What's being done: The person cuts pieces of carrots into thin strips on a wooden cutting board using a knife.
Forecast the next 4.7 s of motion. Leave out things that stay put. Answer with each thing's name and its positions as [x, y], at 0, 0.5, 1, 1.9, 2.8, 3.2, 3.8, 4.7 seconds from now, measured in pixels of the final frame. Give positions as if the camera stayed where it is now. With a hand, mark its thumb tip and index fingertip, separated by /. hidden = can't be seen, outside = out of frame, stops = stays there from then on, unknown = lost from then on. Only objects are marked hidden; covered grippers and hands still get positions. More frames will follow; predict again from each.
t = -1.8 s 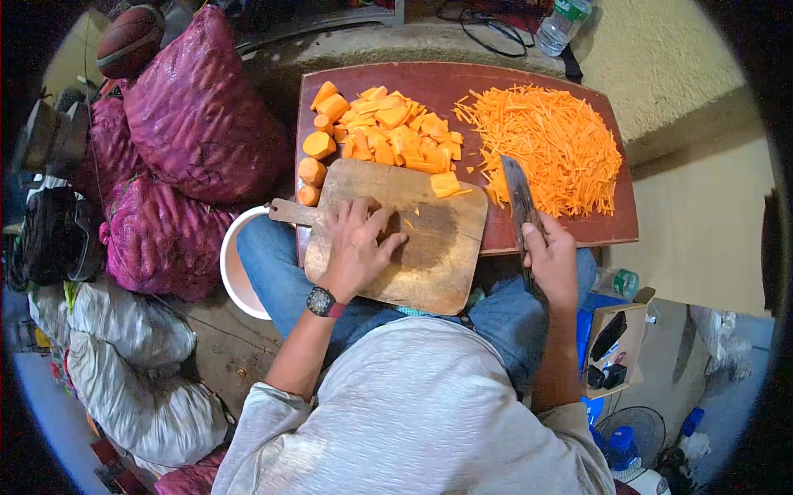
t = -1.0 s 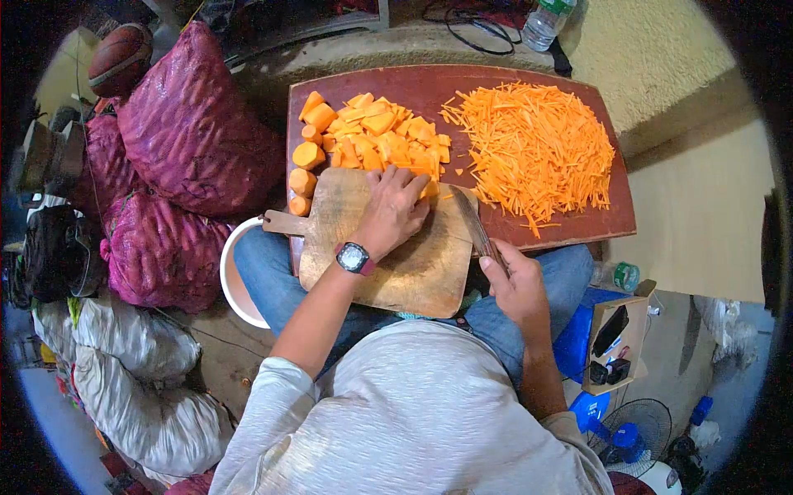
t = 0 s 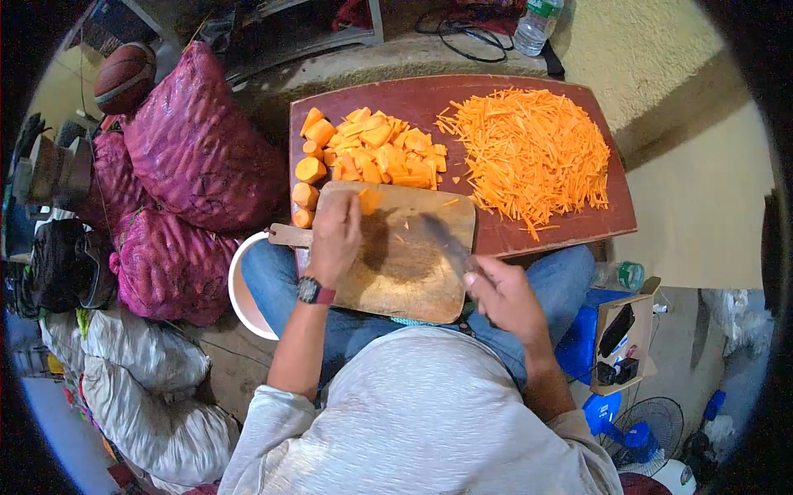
cleaver knife with patterned blade: [451, 247] [508, 201] [431, 257] [423, 253] [414, 252] [404, 246] [412, 255] [409, 258]
stack of carrot slices: [369, 199] [403, 247] [416, 247] stops
left hand: [359, 203]/[358, 196] [389, 255]/[398, 244] [416, 267]/[412, 246] [409, 271]/[415, 250] [411, 274]/[416, 253] [407, 276]/[412, 257] [405, 278]/[412, 258] [401, 280]/[408, 258]
right hand: [467, 276]/[461, 268] [510, 221]/[505, 227] [449, 293]/[446, 272] [443, 292]/[443, 270] [433, 290]/[435, 267] [426, 286]/[428, 264] [430, 290]/[431, 267] [432, 298]/[433, 275]

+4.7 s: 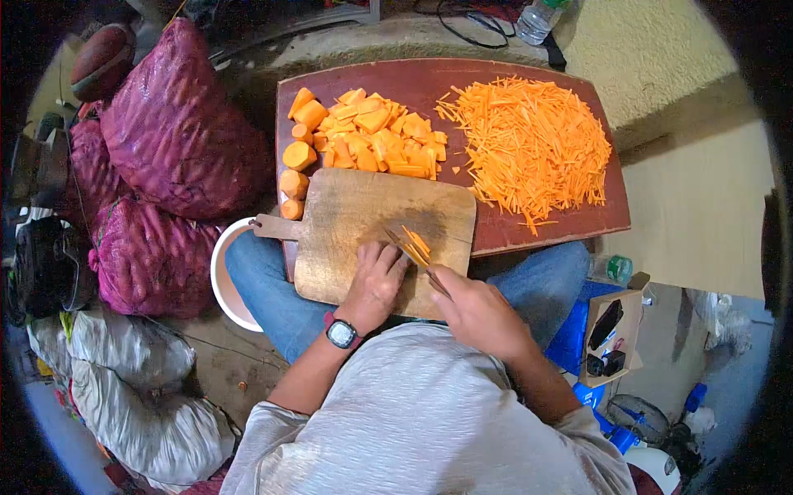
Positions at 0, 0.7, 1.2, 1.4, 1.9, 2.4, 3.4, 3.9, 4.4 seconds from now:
cleaver knife with patterned blade: [410, 255] [413, 259] [401, 247] [409, 256] [402, 251] [422, 235] [506, 196] [521, 217] [508, 215]
left hand: [398, 277]/[407, 254] [399, 276]/[403, 253] [400, 277]/[403, 253] [398, 277]/[399, 253] [399, 281]/[400, 256] [394, 265]/[393, 254] [477, 211]/[477, 187] [516, 184]/[516, 147] [475, 165]/[478, 146]
right hand: [435, 298]/[434, 273] [436, 299]/[435, 280] [424, 286]/[423, 265] [431, 294]/[430, 276] [423, 287]/[422, 267] [439, 272]/[438, 252] [517, 239]/[526, 220] [525, 250]/[522, 221] [525, 256]/[528, 236]

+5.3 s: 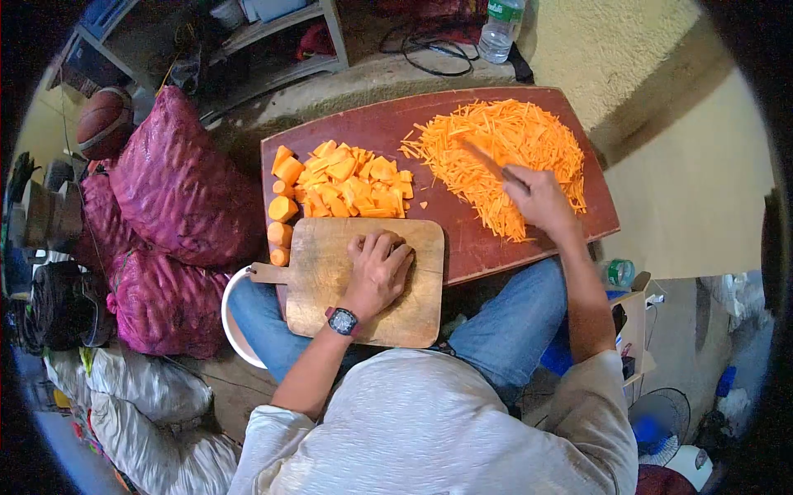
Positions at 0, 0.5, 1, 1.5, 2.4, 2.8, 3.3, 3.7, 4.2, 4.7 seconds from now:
cleaver knife with patterned blade: [488, 162] [529, 149] [442, 220] [436, 271] [401, 273] [401, 273] [400, 271] [402, 279] [401, 271] [393, 277]
stack of carrot slices: hidden hidden hidden hidden hidden hidden [356, 199] [337, 236] [361, 283] [367, 283]
left hand: [405, 264]/[409, 249] [406, 261]/[406, 250] [398, 254]/[395, 247] [419, 259]/[414, 227] [362, 199]/[357, 184] [386, 214]/[383, 194] [361, 213]/[355, 207] [332, 239]/[327, 236] [360, 296]/[346, 276] [372, 296]/[358, 273]
right hand: [503, 187]/[504, 182] [554, 150]/[546, 154] [464, 258]/[463, 230] [434, 299]/[421, 280] [419, 307]/[409, 285] [420, 311]/[406, 288] [424, 310]/[410, 284] [423, 322]/[414, 291] [428, 311]/[424, 282] [414, 319]/[409, 284]

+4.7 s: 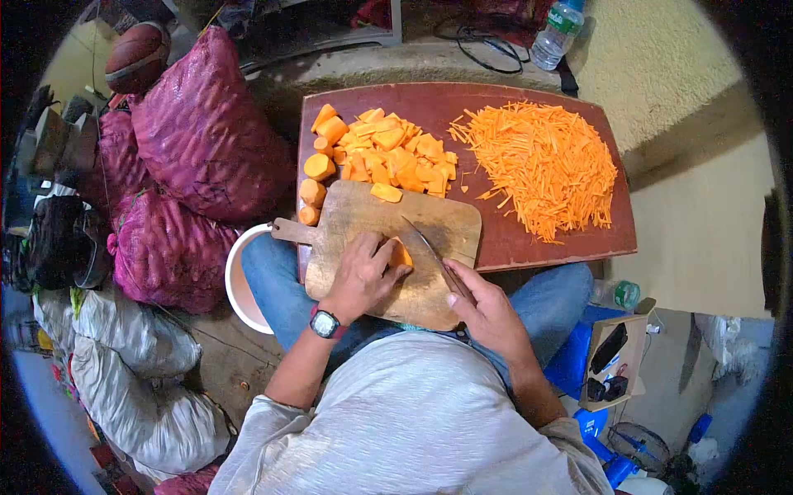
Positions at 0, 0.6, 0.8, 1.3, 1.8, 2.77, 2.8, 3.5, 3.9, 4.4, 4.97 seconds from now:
cleaver knife with patterned blade: [432, 252] [409, 262] [412, 267] [408, 264] [404, 264] [404, 269] [406, 272] [397, 268] [398, 268] [389, 258] [397, 268]
left hand: [403, 270]/[393, 244] [393, 282]/[400, 256] [393, 285]/[401, 263] [392, 286]/[400, 262] [390, 284]/[399, 259] [388, 286]/[396, 262] [388, 286]/[396, 262] [387, 287]/[394, 264] stops
right hand: [448, 298]/[447, 263] [431, 302]/[428, 268] [437, 316]/[435, 286] [431, 309]/[428, 279] [425, 307]/[425, 280] [425, 310]/[422, 280] [428, 315]/[425, 285] [420, 310]/[415, 283] [418, 309]/[415, 283] [414, 300]/[411, 275] [417, 308]/[412, 284]

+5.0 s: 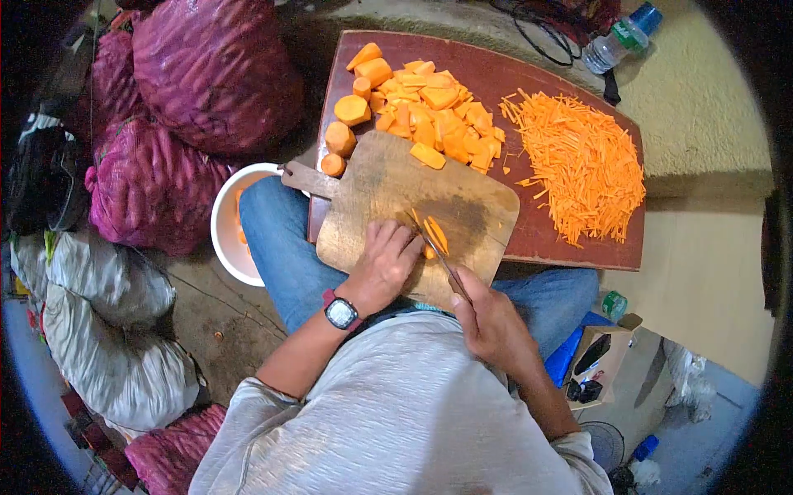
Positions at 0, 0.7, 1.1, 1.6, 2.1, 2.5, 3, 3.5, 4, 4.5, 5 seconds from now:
cleaver knife with patterned blade: [435, 246] [432, 245] [422, 234] [428, 247] [422, 242] [441, 234] [442, 262] [528, 202] [536, 206] [582, 193] [533, 231]
left hand: [413, 262]/[420, 238] [412, 262]/[418, 239] [412, 260]/[416, 239] [410, 265]/[415, 241] [410, 267]/[415, 243] [412, 250]/[414, 235] [386, 214]/[385, 208] [391, 241]/[392, 224] [406, 246]/[405, 222] [449, 245]/[459, 223] [516, 230]/[526, 198]
right hand: [452, 294]/[448, 266] [448, 293]/[447, 267] [445, 285]/[445, 259] [443, 292]/[442, 262] [439, 288]/[440, 258] [463, 277]/[463, 248] [466, 314]/[469, 285] [541, 237]/[540, 218] [548, 230]/[541, 227] [581, 233]/[590, 213] [521, 273]/[530, 246]

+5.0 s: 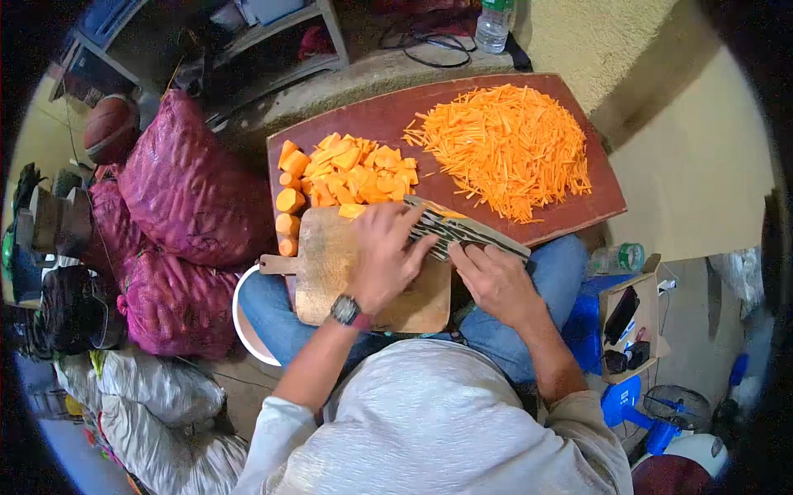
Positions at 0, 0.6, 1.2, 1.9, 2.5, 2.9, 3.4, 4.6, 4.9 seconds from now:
cleaver knife with patterned blade: [455, 231] [485, 225] [410, 258] [395, 263] [393, 261] [396, 262] [381, 254] [400, 244] [396, 252]
stack of carrot slices: hidden hidden hidden hidden [330, 182] [344, 239] [358, 265] [360, 271] hidden
left hand: [429, 238]/[421, 207] [472, 177]/[469, 156] [370, 195]/[366, 165] [372, 199]/[369, 193] [342, 176]/[334, 173] [333, 231]/[327, 228] [349, 268]/[345, 250] [366, 286]/[355, 260] [375, 263]/[370, 247]
right hand: [464, 273]/[456, 246] [491, 261]/[481, 235] [431, 295]/[416, 269] [414, 297]/[401, 278] [412, 298]/[401, 277] [420, 299]/[416, 268] [412, 278]/[407, 251] [427, 280]/[426, 255] [423, 286]/[417, 258]

